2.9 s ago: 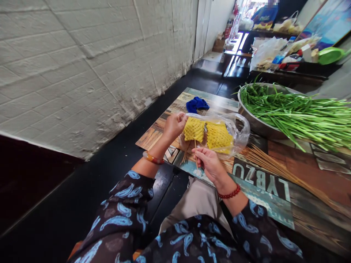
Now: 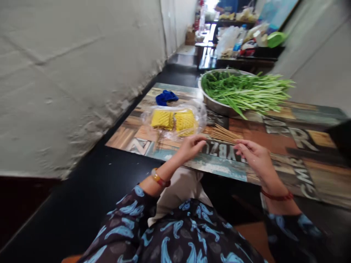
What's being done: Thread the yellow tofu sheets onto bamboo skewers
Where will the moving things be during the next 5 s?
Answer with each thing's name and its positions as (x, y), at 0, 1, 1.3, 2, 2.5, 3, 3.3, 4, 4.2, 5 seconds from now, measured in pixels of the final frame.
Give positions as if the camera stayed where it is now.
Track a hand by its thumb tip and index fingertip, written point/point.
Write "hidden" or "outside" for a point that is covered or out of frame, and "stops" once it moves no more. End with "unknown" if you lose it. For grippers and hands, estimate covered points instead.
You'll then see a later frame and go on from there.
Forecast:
bamboo skewer: hidden hidden hidden (231, 131) (230, 129) (233, 119) (210, 132) (205, 133) (205, 133) (209, 131)
left hand: (206, 143)/(209, 142) (181, 126)/(183, 127) (189, 134)/(191, 134) (209, 142)/(210, 132) (231, 151)/(231, 140) (228, 154)/(230, 142) (198, 145)/(198, 139) (181, 124)/(180, 121) (181, 125)/(181, 121) (179, 124)/(178, 119)
right hand: (239, 145)/(235, 143) (227, 132)/(228, 135) (227, 130)/(226, 131) (225, 127)/(222, 128) (224, 121)/(221, 121) (227, 101)/(222, 101) (201, 122)/(198, 120) (198, 126)/(195, 124) (197, 125)/(196, 124) unknown

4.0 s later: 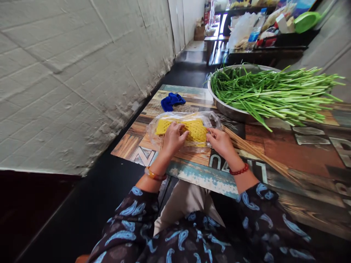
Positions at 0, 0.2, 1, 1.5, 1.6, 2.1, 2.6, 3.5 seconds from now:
yellow scored tofu sheet: (195, 131) (195, 131) (197, 131) (209, 120) (210, 119) (204, 113) (195, 116) (205, 124)
bamboo skewer: (214, 142) (214, 143) (219, 143) (224, 143) (224, 142) (222, 137) (219, 137) (225, 144)
left hand: (187, 132)/(186, 128) (187, 132)/(187, 128) (184, 132)/(183, 127) (201, 131)/(204, 128) (206, 131)/(212, 126) (206, 112)/(206, 108) (195, 115)/(195, 111) (200, 119)/(209, 116)

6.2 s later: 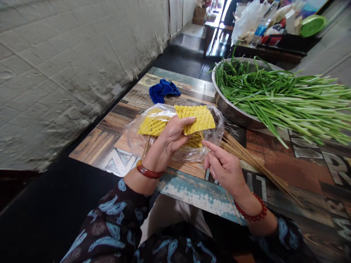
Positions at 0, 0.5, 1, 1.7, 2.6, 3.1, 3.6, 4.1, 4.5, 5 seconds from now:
yellow scored tofu sheet: (196, 118) (195, 118) (196, 119) (197, 119) (198, 118) (199, 119) (202, 118) (204, 119) stops
left hand: (200, 121)/(200, 114) (198, 120)/(199, 115) (199, 120)/(200, 113) (200, 122)/(199, 113) (205, 123)/(204, 111) (206, 123)/(205, 115) (210, 128)/(208, 116) (212, 133)/(211, 117) (215, 133)/(213, 120) (214, 131)/(213, 120)

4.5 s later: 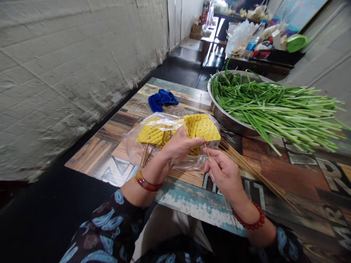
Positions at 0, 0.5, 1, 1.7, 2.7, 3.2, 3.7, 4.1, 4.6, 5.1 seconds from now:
left hand: (211, 142)/(209, 129) (210, 139)/(209, 129) (211, 140)/(210, 132) (212, 142)/(211, 133) (213, 142)/(212, 132) (212, 141)/(212, 129) (213, 143)/(213, 135) (214, 144)/(213, 137) (215, 143)/(215, 136) (207, 132)/(208, 130)

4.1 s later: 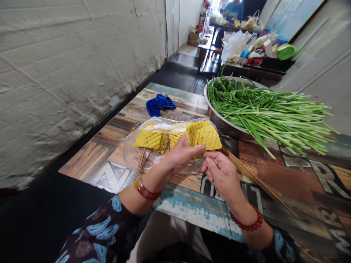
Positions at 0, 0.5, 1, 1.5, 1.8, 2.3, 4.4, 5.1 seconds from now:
yellow scored tofu sheet: (203, 136) (203, 136) (199, 137) (198, 137) (199, 137) (199, 138) (184, 156) (204, 136)
bamboo skewer: (216, 186) (216, 182) (214, 180) (213, 179) (213, 179) (215, 178) (229, 180) (220, 182)
left hand: (211, 149)/(210, 141) (212, 148)/(211, 140) (204, 137)/(205, 134) (204, 137)/(204, 133) (204, 138)/(205, 134) (206, 139)/(206, 134) (188, 137)/(187, 148) (200, 136)/(201, 130)
right hand: (205, 157)/(203, 157) (205, 156)/(205, 159) (205, 157)/(202, 157) (204, 157)/(201, 159) (205, 157)/(201, 159) (206, 157)/(202, 158) (212, 169)/(204, 168) (210, 159)/(204, 160)

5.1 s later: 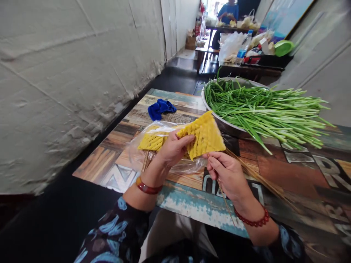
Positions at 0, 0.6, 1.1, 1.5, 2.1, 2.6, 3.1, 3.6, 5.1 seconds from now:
yellow scored tofu sheet: (201, 136) (197, 139) (197, 140) (197, 141) (193, 140) stops
bamboo skewer: (219, 178) (218, 179) (217, 178) (217, 177) (216, 175) (216, 175) (215, 173) (215, 172) (218, 171)
left hand: (198, 136)/(199, 131) (197, 134)/(200, 130) (197, 135)/(200, 131) (199, 136)/(201, 133) (201, 140)/(200, 133) (203, 143)/(201, 135) (199, 134)/(199, 134) (198, 134)/(198, 131) (193, 130)/(196, 137)

